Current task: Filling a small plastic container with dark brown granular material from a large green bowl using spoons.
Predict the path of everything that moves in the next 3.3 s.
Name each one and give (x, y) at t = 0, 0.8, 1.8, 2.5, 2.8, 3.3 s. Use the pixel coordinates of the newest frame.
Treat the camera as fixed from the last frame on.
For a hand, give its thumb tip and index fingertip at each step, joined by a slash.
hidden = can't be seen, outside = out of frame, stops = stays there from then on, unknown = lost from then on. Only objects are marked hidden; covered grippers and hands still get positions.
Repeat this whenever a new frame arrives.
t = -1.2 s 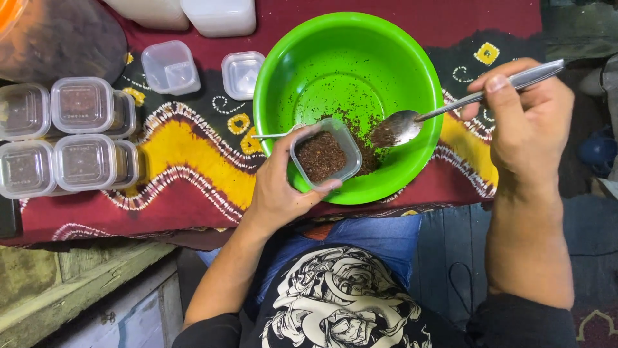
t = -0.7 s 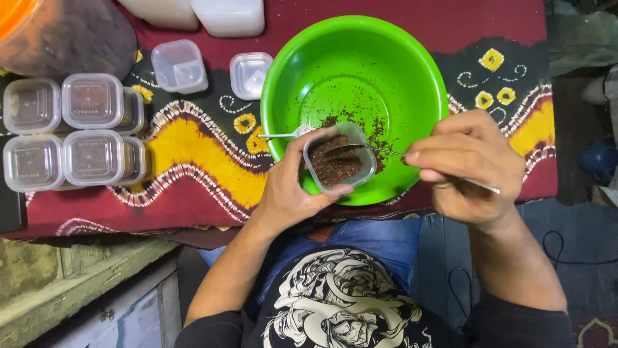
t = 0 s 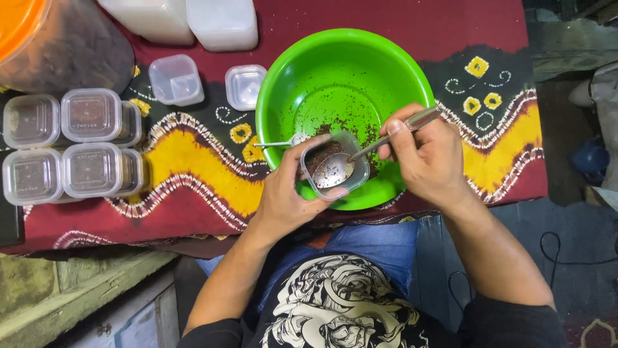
small clear plastic container with brown granules: (334, 165) (333, 165) (310, 153) (332, 159) (329, 158) (327, 157)
large metal spoon: (379, 144) (380, 146) (401, 126) (418, 120) (379, 175) (389, 160)
left hand: (345, 192)/(316, 141) (345, 191)/(314, 141) (326, 178)/(290, 131) (345, 188)/(316, 136) (343, 187)/(312, 134) (341, 183)/(306, 133)
right hand: (395, 121)/(383, 134) (400, 127)/(386, 140) (406, 114)/(404, 123) (437, 99)/(424, 111) (385, 189)/(377, 179) (399, 166)/(396, 156)

